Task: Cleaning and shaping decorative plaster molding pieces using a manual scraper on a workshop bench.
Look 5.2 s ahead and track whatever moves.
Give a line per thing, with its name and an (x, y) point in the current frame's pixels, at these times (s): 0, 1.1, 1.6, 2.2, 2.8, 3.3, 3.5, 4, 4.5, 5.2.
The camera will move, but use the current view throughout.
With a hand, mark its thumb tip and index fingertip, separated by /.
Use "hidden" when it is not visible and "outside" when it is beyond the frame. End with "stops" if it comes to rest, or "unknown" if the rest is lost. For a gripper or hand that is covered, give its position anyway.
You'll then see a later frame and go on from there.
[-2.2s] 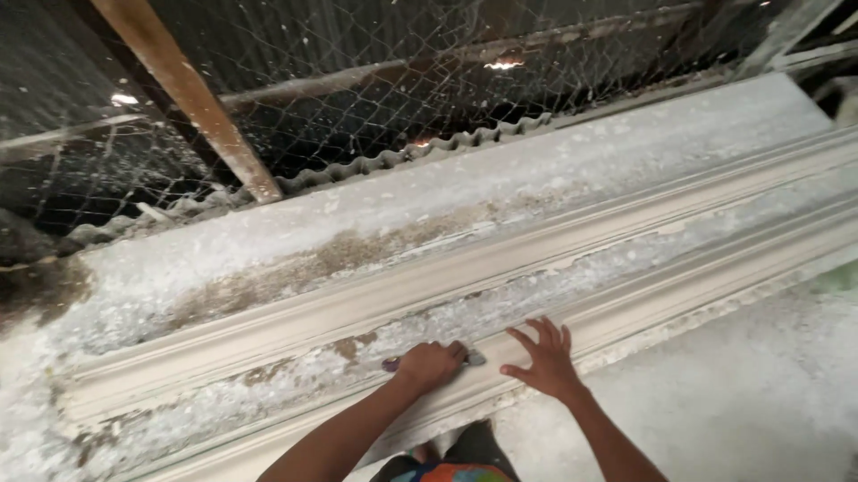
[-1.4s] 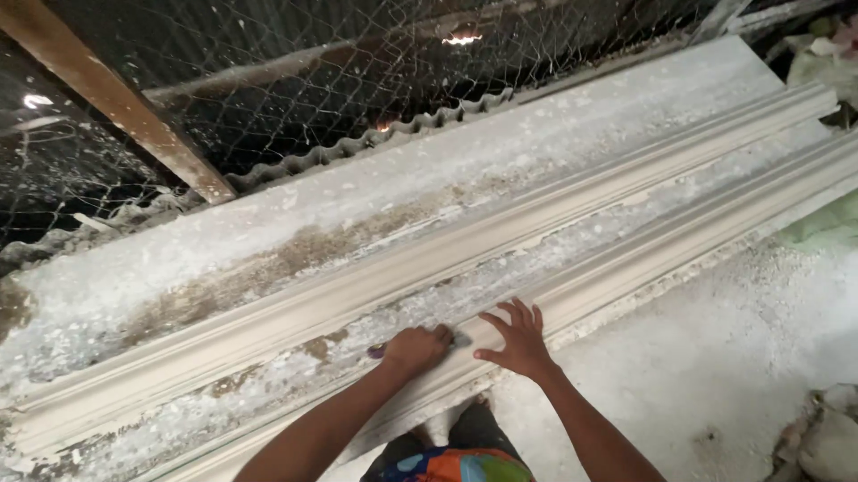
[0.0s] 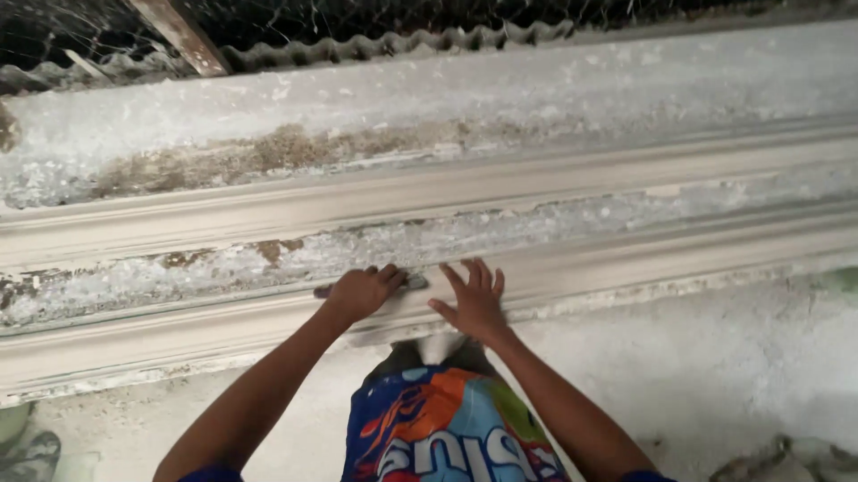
metal scraper with dark purple handle: (371, 287) (368, 281) (378, 277) (399, 279) (419, 274) (425, 271) (400, 275) (404, 274) (431, 273) (425, 266)
left hand: (384, 287)/(398, 276) (378, 285)/(388, 280) (388, 284)/(397, 280) (414, 290)/(422, 281) (431, 282)/(439, 277) (436, 280)/(441, 277) (411, 283)/(419, 278) (414, 280)/(421, 277) (447, 279)/(446, 277) (441, 272)/(447, 266)
right hand: (432, 305)/(443, 267) (456, 304)/(469, 267) (458, 303)/(471, 268) (454, 308)/(469, 271) (454, 309)/(468, 271) (455, 305)/(470, 269) (472, 307)/(487, 269) (513, 298)/(519, 263) (512, 296)/(517, 261) (504, 292)/(511, 260)

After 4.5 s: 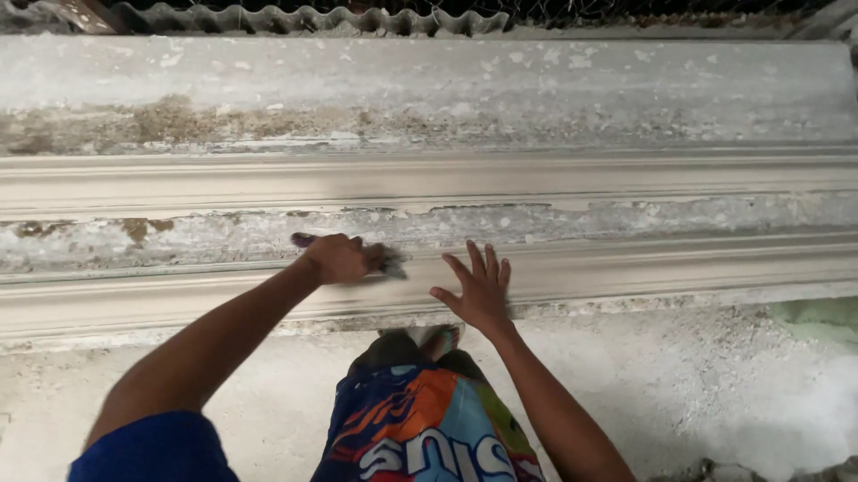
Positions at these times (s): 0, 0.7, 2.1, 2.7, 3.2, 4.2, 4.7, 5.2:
metal scraper with dark purple handle: (350, 256) (351, 248) (395, 252) (414, 250) (416, 250) (426, 254) (428, 233) (425, 255)
left hand: (365, 264)/(368, 262) (365, 256)/(377, 250) (409, 265)/(415, 261) (434, 268)/(439, 252) (424, 258)/(434, 256) (436, 261)/(445, 258) (447, 238)/(450, 227) (437, 264)/(450, 257)
right hand: (432, 291)/(445, 255) (421, 286)/(437, 253) (443, 291)/(461, 254) (442, 289)/(460, 254) (468, 291)/(486, 256) (481, 292)/(500, 256) (548, 263)/(555, 268) (544, 275)/(562, 248)

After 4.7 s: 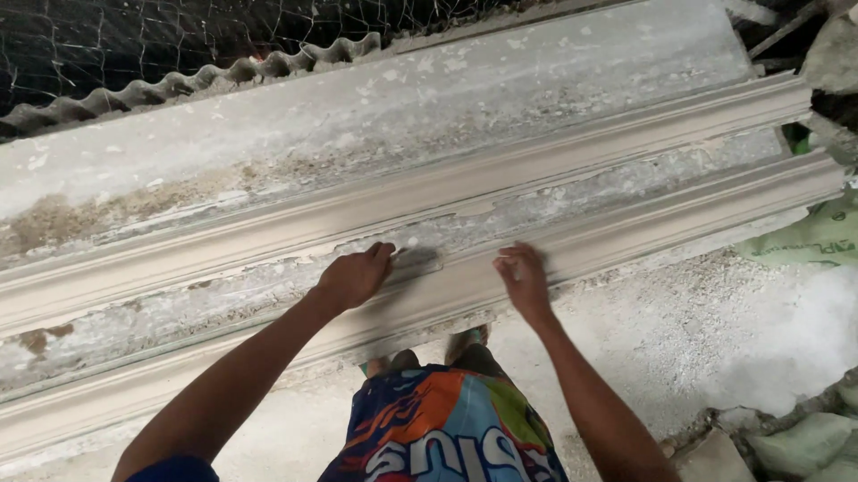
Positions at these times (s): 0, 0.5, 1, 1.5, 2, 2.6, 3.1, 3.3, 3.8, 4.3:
metal scraper with dark purple handle: (366, 268) (375, 287) (436, 272) (423, 280) (476, 263) (476, 259) (452, 260) (447, 259) (449, 274) (483, 258)
left hand: (385, 267)/(387, 255) (389, 293)/(401, 282) (459, 283)/(467, 278) (438, 284)/(449, 265) (492, 269)/(499, 251) (483, 260)/(491, 259) (467, 267)/(473, 259) (466, 265)/(469, 256) (459, 277)/(466, 266) (501, 261)/(504, 253)
right hand: (494, 264)/(502, 266) (494, 276)/(505, 245) (502, 281)/(507, 253) (503, 279)/(510, 251) (502, 283)/(515, 256) (506, 280)/(518, 249) (532, 271)/(536, 240) (548, 262)/(548, 242) (559, 266)/(565, 237) (556, 271)/(562, 234)

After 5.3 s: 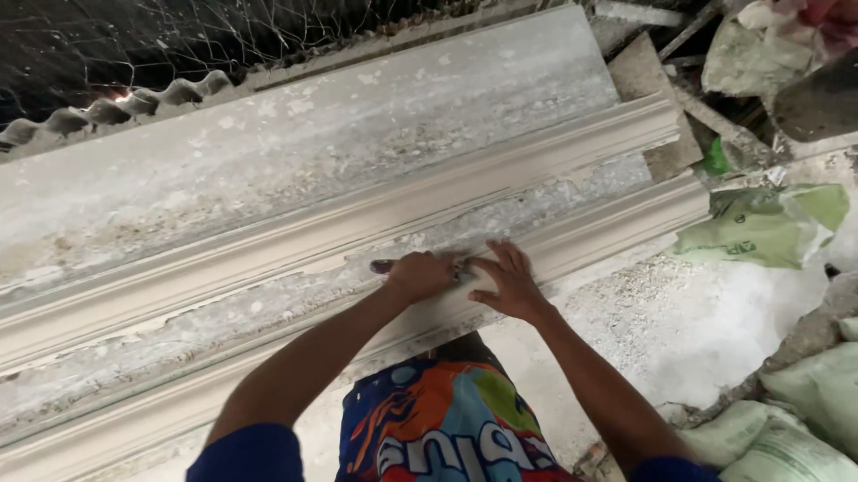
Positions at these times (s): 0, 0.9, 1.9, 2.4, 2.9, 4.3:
metal scraper with dark purple handle: (424, 269) (440, 270) (420, 278) (442, 262) (469, 246) (510, 237)
left hand: (436, 272)/(446, 263) (454, 274)/(459, 272) (438, 283)/(447, 272) (467, 266)/(471, 250) (484, 254)/(488, 248) (522, 234)/(521, 230)
right hand: (467, 296)/(471, 258) (504, 286)/(511, 246) (532, 278)/(532, 242) (533, 271)/(534, 234) (540, 259)/(544, 223) (540, 263)/(546, 226)

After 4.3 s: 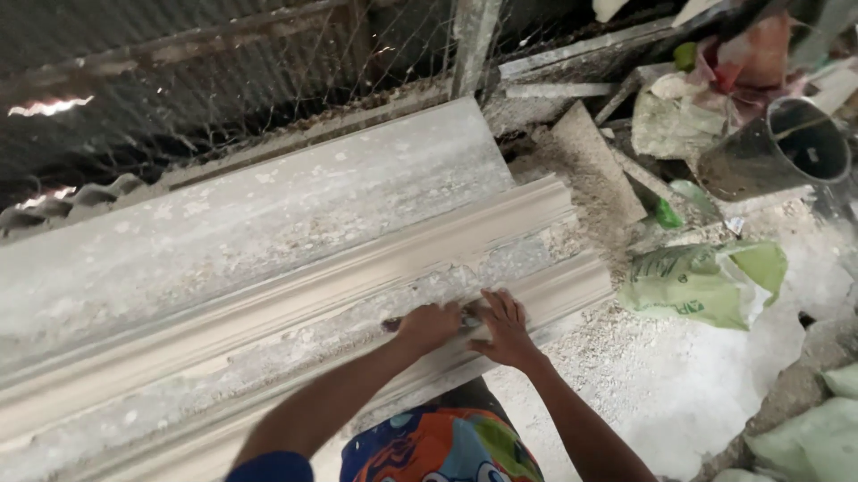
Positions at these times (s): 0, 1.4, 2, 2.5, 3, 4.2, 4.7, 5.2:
metal scraper with dark purple handle: (432, 321) (427, 329) (423, 320) (409, 323) (437, 311) (451, 309) (468, 305) (461, 304)
left hand: (444, 318)/(444, 314) (441, 325)/(449, 320) (447, 324)/(447, 312) (423, 327)/(435, 319) (462, 314)/(461, 305) (468, 313)/(473, 307) (481, 307)/(488, 301) (481, 308)/(483, 297)
right hand: (465, 348)/(472, 308) (487, 343)/(484, 309) (496, 336)/(493, 297) (498, 332)/(497, 294) (500, 329)/(499, 293) (501, 336)/(500, 298) (504, 332)/(508, 292) (507, 329)/(510, 291)

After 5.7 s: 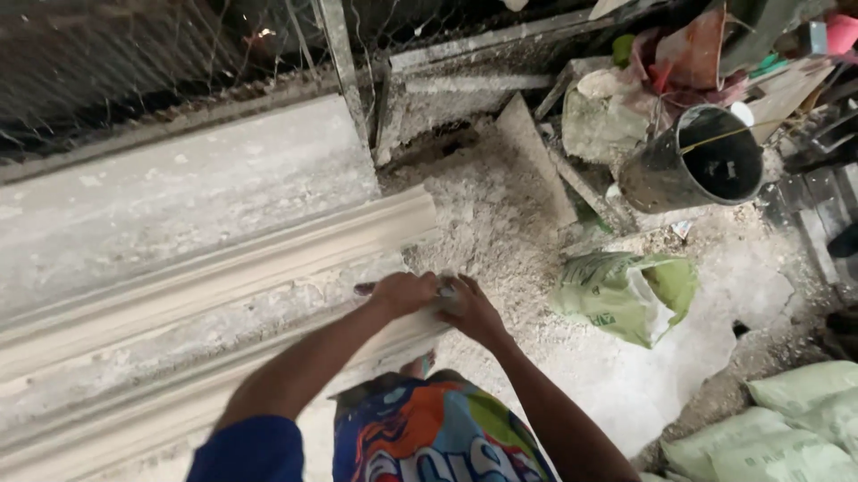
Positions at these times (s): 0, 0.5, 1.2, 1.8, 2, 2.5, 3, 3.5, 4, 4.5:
metal scraper with dark purple handle: (405, 288) (391, 288) (397, 283) (341, 310) (307, 405) (296, 453) (357, 437) (437, 399) (454, 368) (471, 372)
left hand: (425, 291)/(425, 284) (412, 291)/(415, 285) (413, 284)/(413, 283) (351, 296)/(346, 303) (308, 404)/(314, 407) (301, 451)/(296, 439) (321, 445)/(355, 430) (341, 356)/(337, 366) (337, 330)/(328, 313) (338, 331)/(331, 314)
right hand: (436, 320)/(448, 280) (436, 315)/(457, 271) (435, 311)/(460, 280) (492, 282)/(495, 275) (492, 280)/(493, 276) (359, 363)/(352, 355) (366, 449)/(361, 449) (442, 433)/(434, 400) (455, 383)/(451, 366) (467, 379)/(460, 363)

